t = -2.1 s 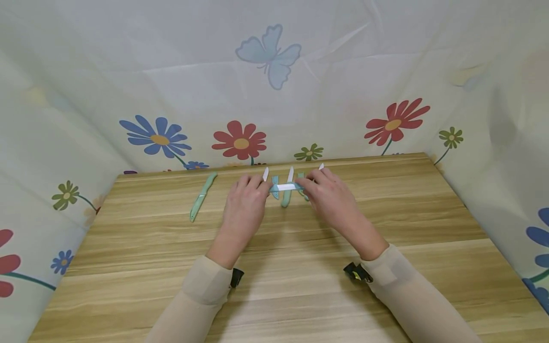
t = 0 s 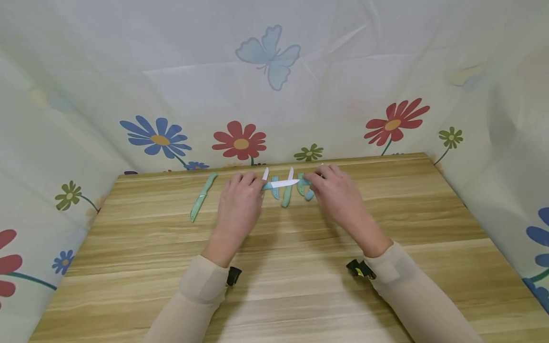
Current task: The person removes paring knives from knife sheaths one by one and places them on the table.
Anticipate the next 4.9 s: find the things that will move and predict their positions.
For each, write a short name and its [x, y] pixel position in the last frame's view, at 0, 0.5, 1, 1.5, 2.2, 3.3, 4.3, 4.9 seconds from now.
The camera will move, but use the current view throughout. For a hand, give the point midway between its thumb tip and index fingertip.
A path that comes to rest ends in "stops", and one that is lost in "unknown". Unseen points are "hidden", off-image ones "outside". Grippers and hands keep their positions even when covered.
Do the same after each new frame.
blue-handled paring knife: [271, 185] [267, 183] [263, 180] [261, 180] [255, 179] [237, 178] [231, 182] [234, 186]
blue knife sheath: [305, 182] [310, 179] [311, 179] [312, 178] [306, 182] [264, 171] hidden hidden
left hand: [260, 185] [254, 184] [249, 184] [248, 184] [244, 184] [231, 186] [227, 192] [227, 194]
right hand: [301, 183] [306, 178] [307, 179] [307, 179] [298, 184] [257, 174] [242, 185] [241, 189]

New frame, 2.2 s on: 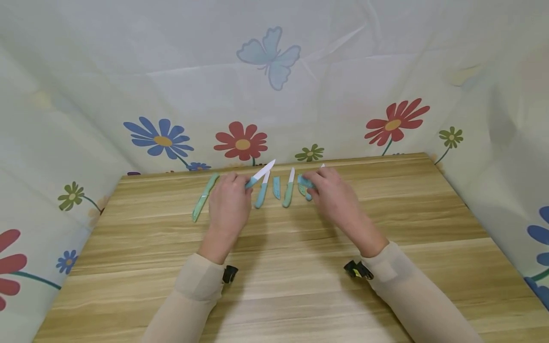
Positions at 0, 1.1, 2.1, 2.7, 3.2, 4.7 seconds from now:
blue-handled paring knife: [256, 178] [238, 178] [233, 182] [235, 186] [235, 187] [237, 191]
blue knife sheath: [306, 182] [265, 171] hidden hidden hidden [249, 191]
left hand: [245, 184] [233, 186] [229, 192] [229, 194] [231, 196] [230, 186]
right hand: [299, 184] [258, 174] [243, 185] [243, 189] [243, 189] [254, 192]

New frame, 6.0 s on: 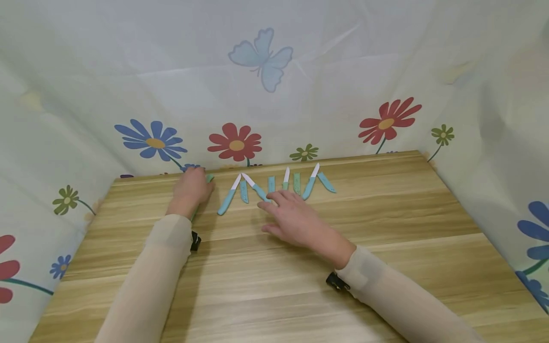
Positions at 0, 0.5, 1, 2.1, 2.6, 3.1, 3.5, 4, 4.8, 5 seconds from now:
green-handled paring knife: [210, 178] [210, 178] [200, 207] [208, 220] [210, 215] [219, 199] [228, 194] [243, 191] [267, 190] [272, 189]
green knife sheath: hidden hidden [199, 224] [214, 232] [216, 225] [231, 211] [244, 204] [261, 199] [287, 191] [290, 190]
left hand: [205, 178] [202, 182] [195, 198] [198, 208] [199, 205] [205, 185] [213, 181] [226, 182] [248, 186] [251, 185]
right hand: [255, 215] [254, 218] [243, 222] [215, 240] [220, 231] [232, 215] [243, 206] [259, 199] [285, 189] [288, 187]

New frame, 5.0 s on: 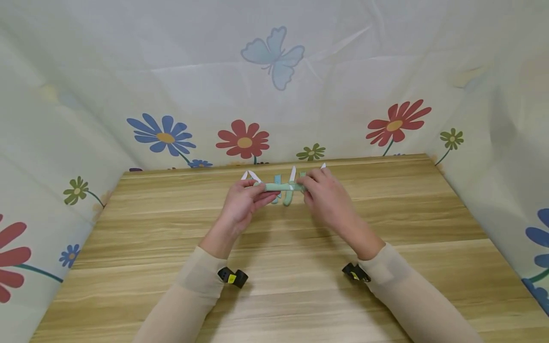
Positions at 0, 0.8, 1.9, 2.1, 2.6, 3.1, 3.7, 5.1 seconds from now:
left hand: [259, 183] [267, 183] [276, 185] stops

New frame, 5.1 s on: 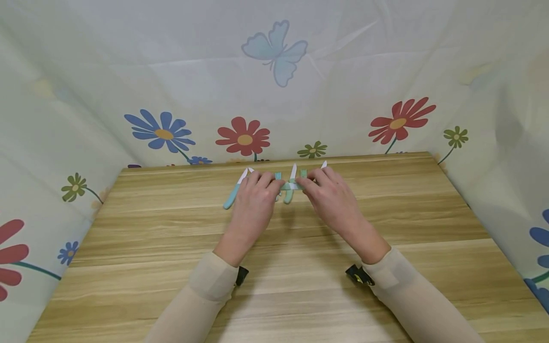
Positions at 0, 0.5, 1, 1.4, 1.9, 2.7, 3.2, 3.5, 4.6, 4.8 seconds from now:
green-handled paring knife: [287, 187] [286, 185] [285, 183] [283, 183] [282, 182] [281, 181] [279, 179] [278, 178] [308, 191] [313, 194]
green knife sheath: [300, 187] [302, 185] [303, 183] [305, 183] [307, 181] [308, 179] [311, 177] [317, 174] [347, 183] [349, 189]
left hand: [275, 185] [272, 185] [270, 184] [270, 183] [268, 183] [267, 182] [265, 180] [264, 180] [296, 198] [301, 203]
right hand: [295, 186] [295, 186] [298, 184] [299, 184] [301, 183] [303, 181] [307, 178] [311, 175] [337, 185] [338, 190]

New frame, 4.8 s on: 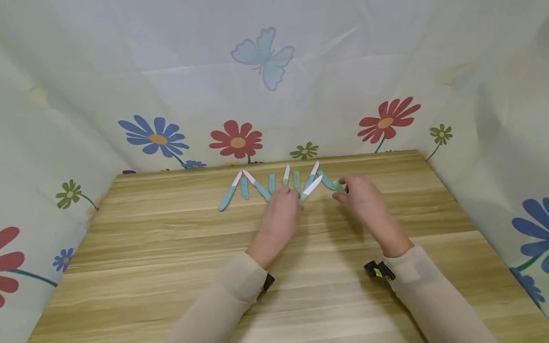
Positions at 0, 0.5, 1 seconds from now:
green-handled paring knife: [305, 193] [314, 201] [320, 202]
green knife sheath: [340, 188] [337, 198] [332, 203]
left hand: [295, 203] [304, 211] [310, 214]
right hand: [329, 189] [329, 201] [325, 209]

